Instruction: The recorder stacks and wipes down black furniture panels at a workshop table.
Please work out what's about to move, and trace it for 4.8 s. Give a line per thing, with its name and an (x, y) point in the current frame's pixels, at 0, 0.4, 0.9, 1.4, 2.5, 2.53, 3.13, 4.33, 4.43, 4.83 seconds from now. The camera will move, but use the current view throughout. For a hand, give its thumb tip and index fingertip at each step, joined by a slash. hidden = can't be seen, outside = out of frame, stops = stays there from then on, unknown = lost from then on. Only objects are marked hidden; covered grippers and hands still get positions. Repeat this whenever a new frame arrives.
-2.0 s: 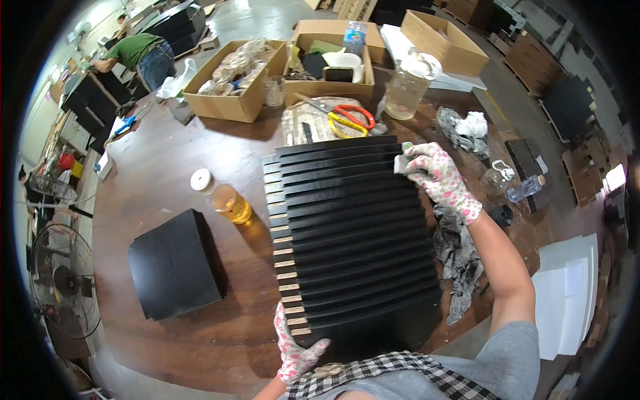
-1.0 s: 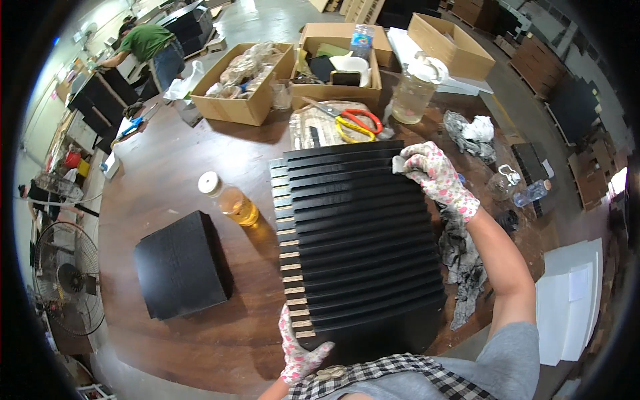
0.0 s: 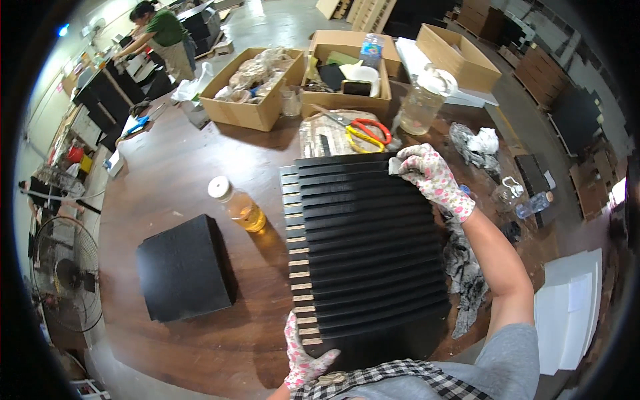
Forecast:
small grey sanding block: (395, 166) (297, 175) (405, 155) (323, 164) (383, 148) (399, 147) (441, 150) (440, 188) (438, 194) (468, 220)
left hand: (340, 351)/(293, 315) (339, 351)/(292, 315) (337, 351)/(290, 315) (338, 352)/(291, 316) (342, 352)/(296, 315) (341, 352)/(296, 315) (341, 353)/(293, 316) (331, 345)/(287, 311) (330, 344)/(286, 311) (321, 338)/(280, 306)
right hand: (405, 179)/(404, 171) (312, 186)/(310, 181) (413, 169)/(413, 161) (337, 175)/(335, 169) (391, 161)/(391, 154) (410, 159)/(410, 153) (446, 163)/(447, 156) (437, 202)/(442, 197) (434, 210)/(440, 204) (460, 233)/(464, 228)

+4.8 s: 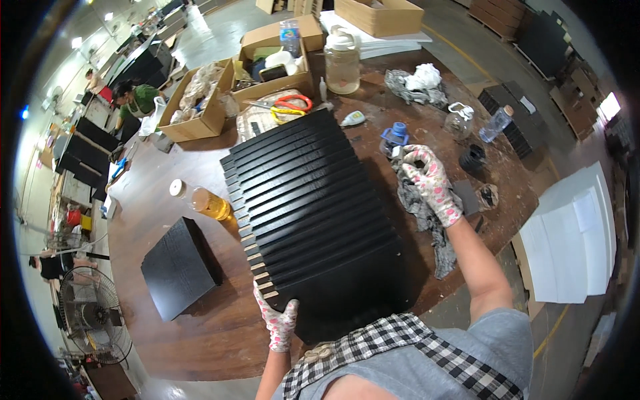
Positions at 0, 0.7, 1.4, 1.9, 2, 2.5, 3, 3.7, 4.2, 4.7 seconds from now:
small grey sanding block: (397, 152) (462, 176) (481, 188) (491, 195) stops
stack of black panels: (312, 220) (310, 226) (315, 223) (317, 221) (325, 218) (318, 225) (316, 226) (320, 222) (323, 219) (327, 225)
stained grey rag: (422, 210) (422, 210) (441, 205) (411, 203) (421, 204) (335, 244) (346, 234) (340, 204) (332, 176) (266, 189)
left hand: (297, 299)/(258, 277) (272, 300)/(245, 285) (292, 297)/(254, 276) (299, 292)/(262, 272) (304, 290)/(267, 269) (312, 289)/(267, 267) (312, 292)/(269, 269) (319, 295)/(274, 269) (321, 298)/(274, 273) (319, 302)/(272, 279)
right hand: (403, 169)/(406, 163) (456, 188)/(459, 184) (474, 179)/(475, 173) (401, 196)/(409, 168) (415, 190)/(416, 170) (368, 222)/(361, 199) (370, 227)/(369, 204) (336, 197)/(331, 177) (337, 160)/(332, 150) (273, 187)/(256, 175)

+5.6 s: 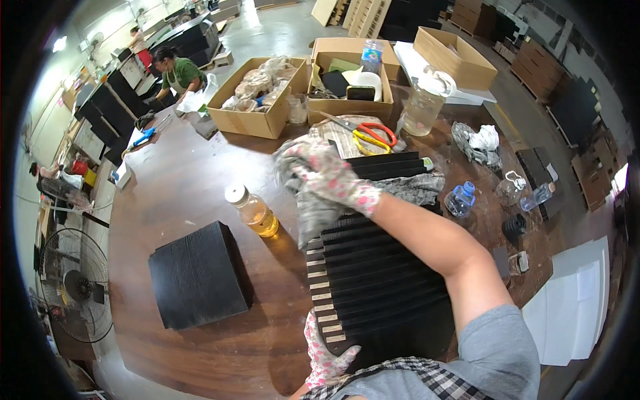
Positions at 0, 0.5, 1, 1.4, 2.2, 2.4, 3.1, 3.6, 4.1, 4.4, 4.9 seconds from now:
stack of black panels: (378, 262) (381, 260) (385, 260) (385, 260) (381, 270) (381, 267) (382, 266) (360, 262) (382, 302) (384, 325) (378, 323)
stained grey rag: (318, 190) (406, 167) (379, 195) (385, 197) (414, 207) (437, 208) (490, 247) stops
white-capped bottle of amber liquid: (254, 212) (254, 212) (253, 211) (260, 177) stops
left hand: (362, 347)/(312, 315) (360, 346)/(313, 313) (276, 221)/(239, 218) (274, 216)/(248, 204) (380, 344)/(391, 314) (381, 341)/(394, 310) (378, 341)/(387, 311) (271, 208)/(288, 204) (290, 279)/(301, 269) (280, 286)/(302, 288) (276, 277)/(306, 286)
right hand: (289, 178)/(284, 161) (412, 146)/(403, 132) (369, 196)/(369, 168) (368, 192)/(369, 169) (424, 196)/(417, 177) (450, 210)/(449, 199) (455, 221)/(457, 205) (414, 206)/(400, 202) unknown

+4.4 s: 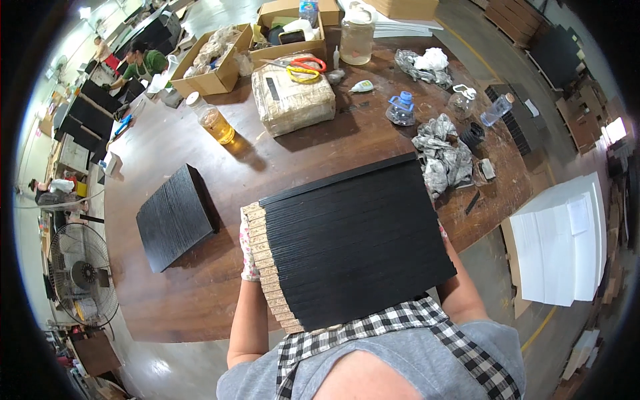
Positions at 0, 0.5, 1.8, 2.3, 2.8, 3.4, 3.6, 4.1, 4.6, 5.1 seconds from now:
stack of black panels: (350, 243) (340, 239) (381, 245) (418, 226) (371, 247) (316, 273) (303, 278) (291, 279) (279, 279) hidden
left hand: (242, 211)/(260, 209) (230, 195)/(256, 199) (267, 230)/(298, 221) (303, 224)/(333, 213) (240, 225)/(272, 216) (217, 245)/(231, 228) (213, 243)/(235, 228) unknown

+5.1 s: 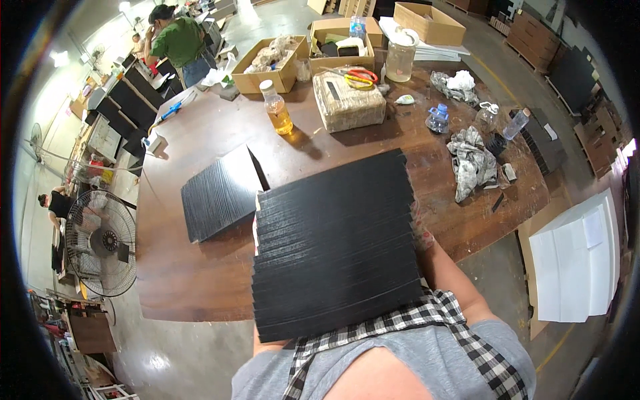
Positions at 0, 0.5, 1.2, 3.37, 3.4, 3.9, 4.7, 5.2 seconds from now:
stack of black panels: hidden hidden (364, 183) (374, 180) (373, 179) (368, 179) (369, 175) (374, 174)

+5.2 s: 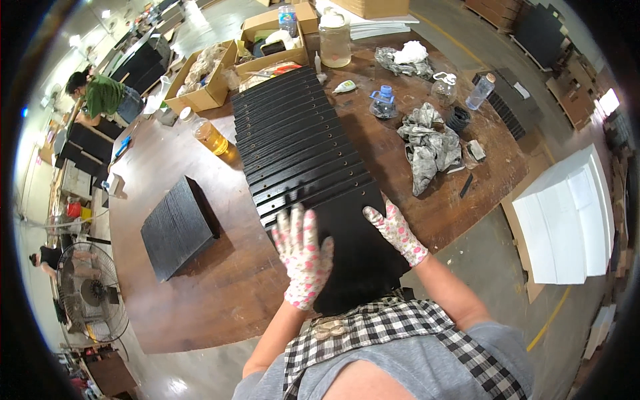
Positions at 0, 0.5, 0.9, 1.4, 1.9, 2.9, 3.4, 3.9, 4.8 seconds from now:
small grey sanding block: (476, 151) (476, 151) (476, 151) (476, 151) (476, 151) (363, 188) (279, 226) (333, 200) (308, 201)
left hand: (326, 240)/(308, 210) (330, 227)/(314, 202) (330, 228)/(314, 204) (329, 229)/(312, 206) (325, 227)/(309, 206) (318, 243)/(274, 232) (316, 247)/(274, 230) (315, 250)/(273, 231) (321, 250)/(277, 232)
right hand: (361, 211)/(372, 186) (368, 190)/(366, 169) (363, 168)/(354, 158) (366, 216)/(368, 203) (385, 199)/(381, 198) (376, 202)/(372, 186) (294, 238)/(287, 224) (348, 213)/(342, 198) (326, 209)/(319, 198)

